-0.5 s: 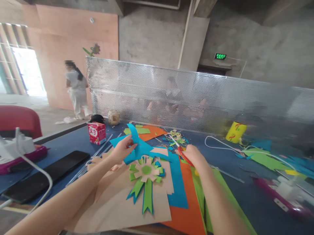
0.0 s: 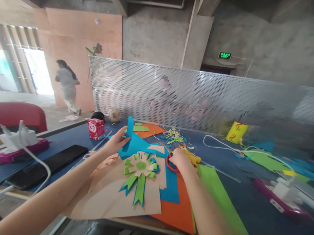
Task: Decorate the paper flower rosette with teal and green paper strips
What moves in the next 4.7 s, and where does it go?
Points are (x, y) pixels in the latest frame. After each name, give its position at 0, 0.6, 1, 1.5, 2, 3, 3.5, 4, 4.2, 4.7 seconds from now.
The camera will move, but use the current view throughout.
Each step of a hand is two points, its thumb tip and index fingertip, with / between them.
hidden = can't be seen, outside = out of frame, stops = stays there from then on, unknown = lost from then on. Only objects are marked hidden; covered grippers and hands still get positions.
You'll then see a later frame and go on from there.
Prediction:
red and yellow scissors: (171, 160) (171, 160) (167, 157) (167, 157) (168, 158) (166, 145) (159, 152) (158, 151) (159, 151) (155, 156)
teal paper strip: (130, 128) (142, 134) (149, 141) (154, 134) (145, 132) (132, 127) (138, 136) (140, 136) (140, 137) (128, 152)
left hand: (132, 138)/(131, 127) (136, 147)/(140, 135) (143, 153)/(140, 153) (138, 143)/(140, 144) (135, 139)/(136, 139) (129, 131)/(132, 127) (135, 139)/(138, 135) (136, 140)/(139, 135) (136, 141)/(139, 135) (129, 141)/(137, 129)
right hand: (172, 157)/(172, 157) (172, 158)/(175, 157) (144, 152)/(146, 152) (165, 144)/(164, 144) (173, 149)/(176, 147) (168, 140)/(165, 153) (159, 149)/(158, 160) (158, 149)/(158, 159) (158, 149)/(159, 157) (153, 159)/(157, 164)

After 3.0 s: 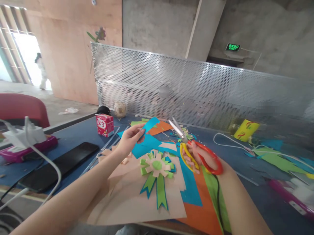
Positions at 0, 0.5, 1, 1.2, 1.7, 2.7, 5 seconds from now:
red and yellow scissors: (192, 147) (185, 154) (184, 154) (184, 154) (182, 160) (182, 156) hidden
teal paper strip: (149, 125) (155, 135) (157, 136) (157, 136) (147, 153) (153, 143) (153, 144)
left hand: (145, 130)/(147, 125) (152, 138)/(154, 133) (154, 140)/(156, 134) (153, 141)/(156, 134) (148, 141)/(154, 127) (155, 144)/(161, 148) (155, 145)/(159, 151)
right hand: (191, 141)/(185, 154) (181, 151)/(179, 162) (180, 151)/(180, 160) (180, 150)/(180, 158) (178, 162)/(180, 166) (182, 153)/(180, 165) unknown

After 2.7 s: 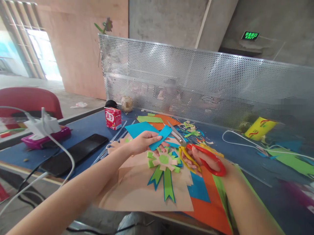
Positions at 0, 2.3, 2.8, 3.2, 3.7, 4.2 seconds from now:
red and yellow scissors: (191, 151) hidden hidden hidden (207, 134) (198, 140)
teal paper strip: (161, 137) (161, 137) (161, 137) (162, 141) (151, 136) hidden
left hand: (162, 138)/(168, 142) (162, 139)/(167, 145) (164, 139)/(167, 145) (165, 145)/(166, 152) (153, 133)/(154, 134) (146, 128)/(146, 124)

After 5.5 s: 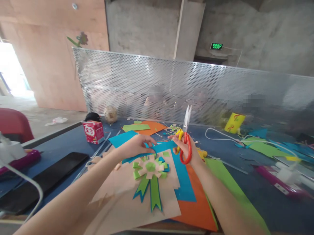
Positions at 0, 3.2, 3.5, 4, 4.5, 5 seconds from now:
red and yellow scissors: (185, 136) hidden (168, 158) stops
teal paper strip: (159, 148) (135, 128) stops
left hand: (156, 152)/(157, 147) (135, 128)/(134, 133) (135, 128)/(134, 133) (136, 129)/(136, 133) stops

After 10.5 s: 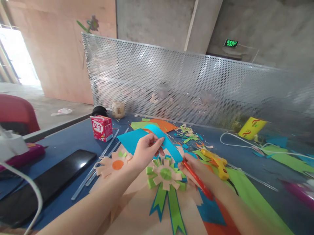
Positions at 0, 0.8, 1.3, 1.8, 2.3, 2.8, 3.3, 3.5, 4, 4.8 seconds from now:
red and yellow scissors: (189, 168) (193, 156) (196, 151) (200, 146) (203, 143) (192, 153) (196, 157) (194, 161) (194, 163) (197, 166)
teal paper strip: (164, 138) (164, 142) (168, 149) (173, 171) (174, 167) (179, 158) (161, 152) (158, 149) (155, 146) (155, 149)
left hand: (164, 138)/(159, 145) (164, 138)/(159, 142) (171, 148)/(163, 131) (175, 171)/(178, 173) (174, 169)/(172, 175) (177, 165)/(179, 166) (166, 141)/(163, 142) (164, 137)/(161, 139) (160, 135)/(158, 136) (163, 143)/(161, 143)
right hand: (175, 165)/(184, 167) (184, 150)/(189, 159) (186, 147)/(193, 150) (186, 148)/(192, 146) (189, 146)/(198, 143) (178, 159)/(186, 153) (183, 160)/(190, 158) (182, 165)/(189, 164) (182, 167)/(190, 168) (186, 167)/(192, 171)

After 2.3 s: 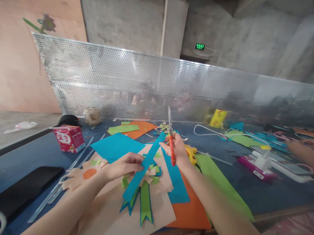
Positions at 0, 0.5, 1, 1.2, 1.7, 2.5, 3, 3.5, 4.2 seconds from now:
red and yellow scissors: (171, 138) (161, 149) (163, 152) (162, 155) (160, 157) (162, 160) stops
teal paper strip: (145, 165) (148, 156) (132, 154) (129, 151) (125, 149) (126, 152) (125, 153) (126, 156) (127, 159)
left hand: (145, 167)/(143, 173) (145, 162)/(146, 163) (135, 142)/(134, 144) (133, 139)/(132, 141) (130, 137)/(128, 139) (132, 144)/(132, 144) (133, 145)/(132, 146) (134, 147)/(133, 147) (136, 150)/(136, 150)
right hand: (159, 143)/(168, 139) (148, 157)/(157, 150) (150, 157)/(159, 154) (150, 162)/(158, 159) (149, 163)/(159, 163) (152, 162)/(159, 165) (152, 162)/(159, 165) (154, 162)/(160, 166) (153, 161)/(160, 169)

